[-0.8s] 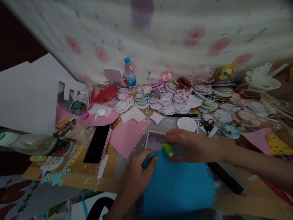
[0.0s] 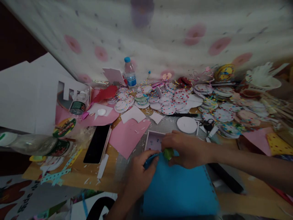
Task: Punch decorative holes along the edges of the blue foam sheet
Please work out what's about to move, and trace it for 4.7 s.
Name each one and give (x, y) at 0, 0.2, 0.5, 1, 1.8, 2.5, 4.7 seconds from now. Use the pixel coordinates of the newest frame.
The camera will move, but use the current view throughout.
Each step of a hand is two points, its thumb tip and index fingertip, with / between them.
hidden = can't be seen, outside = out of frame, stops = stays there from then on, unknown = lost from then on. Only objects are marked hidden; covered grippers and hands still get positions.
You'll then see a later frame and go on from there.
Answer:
blue foam sheet: (179, 186) (179, 185) (179, 187) (177, 185) (174, 183) (171, 181) (171, 178)
small green craft punch: (168, 153) (166, 153) (166, 154) (165, 152) (164, 137) (187, 136) (168, 144)
left hand: (156, 156)/(160, 152) (160, 159)/(158, 146) (170, 169)/(162, 139) (169, 165)/(162, 140) unknown
right hand: (171, 165)/(168, 156) (170, 164)/(167, 157) (168, 163)/(161, 156) (166, 160)/(161, 155) (161, 131)/(162, 142) (184, 148)/(180, 138) (169, 150)/(171, 150)

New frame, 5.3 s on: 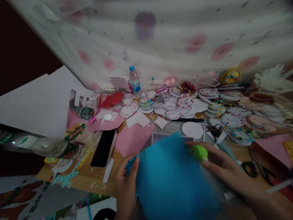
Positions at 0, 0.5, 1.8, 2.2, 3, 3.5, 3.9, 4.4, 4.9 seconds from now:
blue foam sheet: (174, 180) hidden (176, 190) (177, 193) (182, 196) (183, 198) (183, 200) (185, 200) (187, 199)
small green craft punch: (200, 153) hidden (154, 156) (154, 157) (160, 159) (160, 161) (160, 161) (161, 159) (163, 158)
left hand: (138, 158)/(137, 156) (152, 163)/(157, 164) (152, 148)/(154, 148) (153, 150)/(155, 150) (164, 166)/(162, 152) (166, 171)/(161, 155) (166, 169)/(162, 153) (169, 167)/(164, 154) (171, 168)/(166, 155)

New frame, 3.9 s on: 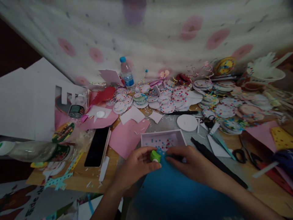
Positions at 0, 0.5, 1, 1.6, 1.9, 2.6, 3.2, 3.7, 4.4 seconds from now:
blue foam sheet: (179, 194) (181, 194) (182, 193) (181, 191) (185, 191) (185, 183) (193, 185) (191, 185) (188, 193)
small green craft punch: (155, 157) (156, 155) (158, 154) (158, 153) (160, 150) (157, 144) (157, 143) (156, 146) (153, 153)
left hand: (162, 165)/(157, 149) (164, 163)/(160, 149) (166, 164)/(162, 150) (165, 158)/(161, 149) (165, 156)/(164, 148) (165, 151)/(161, 142) (160, 145)/(163, 143) (159, 149)/(162, 145) (155, 155)/(160, 150)
right hand: (168, 158)/(165, 164) (168, 156)/(165, 162) (170, 155)/(167, 161) (168, 153)/(167, 156) (162, 161)/(155, 142) (172, 150)/(170, 149) (180, 149)/(185, 158) (176, 149)/(178, 156) (172, 153)/(175, 162)

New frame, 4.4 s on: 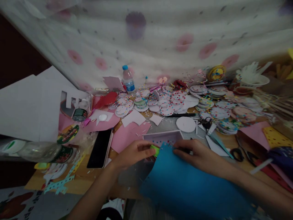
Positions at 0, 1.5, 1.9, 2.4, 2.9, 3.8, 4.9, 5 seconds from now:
blue foam sheet: (190, 186) (189, 175) (187, 176) (185, 178) (189, 174) (190, 177) (182, 180) (182, 180)
small green craft punch: (155, 150) (160, 146) (159, 147) (158, 150) (157, 142) (156, 145) (158, 149) (158, 150)
left hand: (157, 151)/(161, 148) (168, 154)/(163, 145) (167, 153)/(163, 146) (162, 154)/(164, 149) (163, 147)/(162, 143) (158, 141)/(162, 142) (165, 156)/(161, 147) (164, 157)/(161, 147)
right hand: (173, 150)/(176, 159) (175, 144)/(174, 149) (172, 146)/(169, 146) (161, 160)/(157, 146) (164, 150)/(158, 137) (175, 142)/(178, 150) (175, 147)/(174, 150) (175, 147)/(174, 151)

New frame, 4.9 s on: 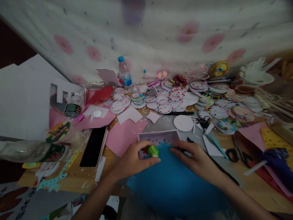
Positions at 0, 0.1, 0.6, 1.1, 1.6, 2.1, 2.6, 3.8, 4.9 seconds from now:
blue foam sheet: (176, 185) (176, 185) (176, 185) (184, 185) (185, 183) (194, 185) (181, 183) (180, 181) (182, 183)
small green craft punch: (153, 152) (153, 152) (153, 154) (157, 150) (159, 149) (151, 145) (155, 150) (154, 153) (156, 154)
left hand: (160, 160)/(156, 149) (159, 161)/(156, 149) (160, 161)/(157, 152) (163, 157)/(162, 152) (163, 154)/(163, 148) (155, 150)/(157, 139) (157, 148)/(160, 152) (160, 163)/(159, 150) (162, 161)/(160, 152)
right hand: (171, 149)/(169, 153) (171, 149)/(169, 153) (171, 150)/(170, 153) (165, 160)/(160, 140) (162, 161)/(156, 144) (180, 151)/(181, 156) (170, 150)/(173, 158) (167, 148)/(171, 155) (167, 149)/(167, 154)

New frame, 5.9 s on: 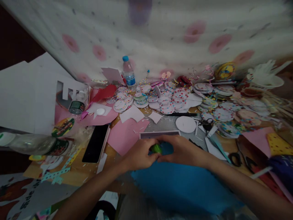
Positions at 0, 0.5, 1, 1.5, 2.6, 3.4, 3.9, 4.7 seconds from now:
blue foam sheet: (183, 183) (184, 186) (178, 186) (178, 186) (176, 186) (177, 183) stops
small green craft punch: (157, 149) (155, 149) (152, 150) (152, 150) (151, 153) (152, 154) stops
left hand: (159, 155)/(161, 148) (152, 150)/(154, 145) (154, 151)/(158, 152) (156, 151)/(159, 154) (156, 160)/(156, 157) (159, 166)/(158, 155) (162, 166)/(158, 154) (159, 164)/(159, 154)
right hand: (160, 159)/(155, 141) (179, 153)/(177, 152) (169, 153)/(169, 154) (167, 151)/(167, 151) (167, 150)/(165, 149) (168, 148)/(166, 149) stops

